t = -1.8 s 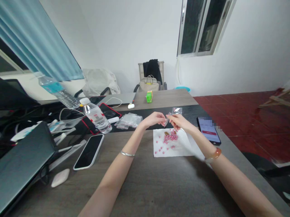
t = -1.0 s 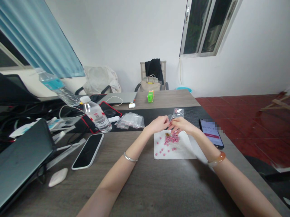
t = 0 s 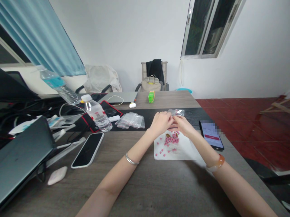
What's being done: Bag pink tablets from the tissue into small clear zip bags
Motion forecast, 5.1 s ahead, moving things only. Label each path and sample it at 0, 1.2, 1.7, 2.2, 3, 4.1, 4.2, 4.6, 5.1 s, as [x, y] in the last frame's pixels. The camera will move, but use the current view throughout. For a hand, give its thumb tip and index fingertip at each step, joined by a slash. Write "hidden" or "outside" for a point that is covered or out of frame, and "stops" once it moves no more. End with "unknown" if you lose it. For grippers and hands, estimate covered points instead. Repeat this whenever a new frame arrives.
small clear zip bag: [172, 115] [170, 115] [169, 115] [168, 114] [147, 114] [142, 116] stops
left hand: [171, 117]/[169, 120] [166, 113]/[165, 113] [164, 112]/[165, 112] [162, 110]/[163, 108] [146, 115]/[144, 106] [147, 118]/[141, 113] [147, 118]/[141, 113] [148, 119]/[141, 113] [147, 125]/[143, 126]
right hand: [170, 119]/[169, 119] [171, 120]/[167, 118] [170, 122]/[168, 120] [172, 124]/[168, 120] [166, 123]/[166, 128] [159, 134]/[159, 138] [159, 135]/[159, 138] [158, 135]/[159, 139] [161, 129]/[163, 135]

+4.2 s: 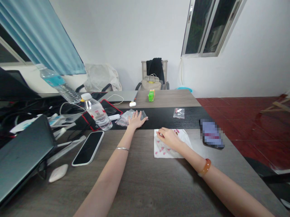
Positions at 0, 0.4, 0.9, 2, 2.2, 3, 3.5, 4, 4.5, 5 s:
small clear zip bag: [179, 113] [179, 113] [179, 113] [179, 115] [177, 115] [172, 118] [173, 116] stops
handful of pink tablets: [179, 113] [179, 113] [179, 113] [179, 115] [177, 116] hidden hidden [172, 118] [174, 118] [178, 123]
left hand: [147, 117]/[141, 112] [148, 118]/[141, 112] [147, 123]/[143, 125] [169, 132]/[169, 134] [170, 115]/[170, 120] [170, 118]/[170, 121] [171, 114]/[171, 119] [166, 113]/[166, 116] [166, 114]/[165, 113] [167, 113]/[166, 111]
right hand: [158, 133]/[159, 137] [158, 134]/[159, 138] [161, 128]/[163, 133] [179, 120]/[178, 122] [178, 119]/[177, 120] [175, 118]/[174, 120] [169, 117]/[170, 115] [172, 119]/[169, 115] [175, 120]/[171, 116] [175, 120]/[170, 116]

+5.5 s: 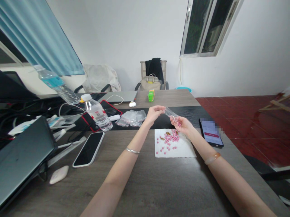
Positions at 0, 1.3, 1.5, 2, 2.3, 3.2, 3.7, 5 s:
small clear zip bag: [171, 114] [156, 110] [141, 114] [135, 115] stops
left hand: [164, 112]/[166, 109] [154, 108]/[152, 105] [140, 112]/[139, 109] [136, 114]/[133, 109] [161, 118]/[160, 113] [162, 127]/[162, 123] [158, 124]/[161, 122] [153, 122]/[157, 124]
right hand: [175, 119]/[171, 116] [175, 118]/[175, 117] [177, 116]/[181, 119] [174, 114]/[179, 120] [172, 124]/[180, 132] [179, 126]/[179, 135] [186, 122]/[181, 133] [188, 122]/[188, 132]

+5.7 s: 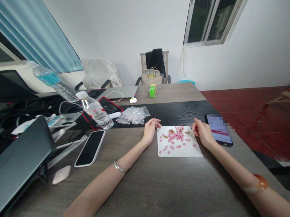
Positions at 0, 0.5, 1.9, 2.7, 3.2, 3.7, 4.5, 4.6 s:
small clear zip bag: [135, 113] [135, 113] [135, 113] [135, 113] [133, 111] [164, 107] [172, 119] [172, 119]
left hand: [156, 120]/[160, 122] [157, 118]/[158, 126] [158, 129]/[158, 132] [166, 134]/[168, 133] [136, 117]/[139, 112] [160, 108]/[162, 102] [178, 130]/[177, 107] [178, 127]/[176, 106]
right hand: [194, 119]/[194, 130] [193, 119]/[193, 129] [190, 121]/[190, 130] [189, 121]/[187, 129] [189, 121]/[188, 128] [167, 112]/[164, 108] [174, 118]/[171, 121] [172, 116]/[172, 121]

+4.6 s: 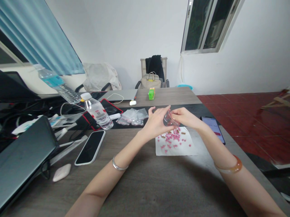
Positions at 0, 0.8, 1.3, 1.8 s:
small clear zip bag: [169, 119] [159, 122] [165, 119] [165, 120]
left hand: [174, 127]/[173, 108] [169, 115]/[168, 109] [172, 128]/[172, 114] [171, 128]/[171, 115]
right hand: [169, 117]/[169, 122] [180, 127]/[177, 129] [181, 128]/[178, 130] [172, 118]/[169, 118]

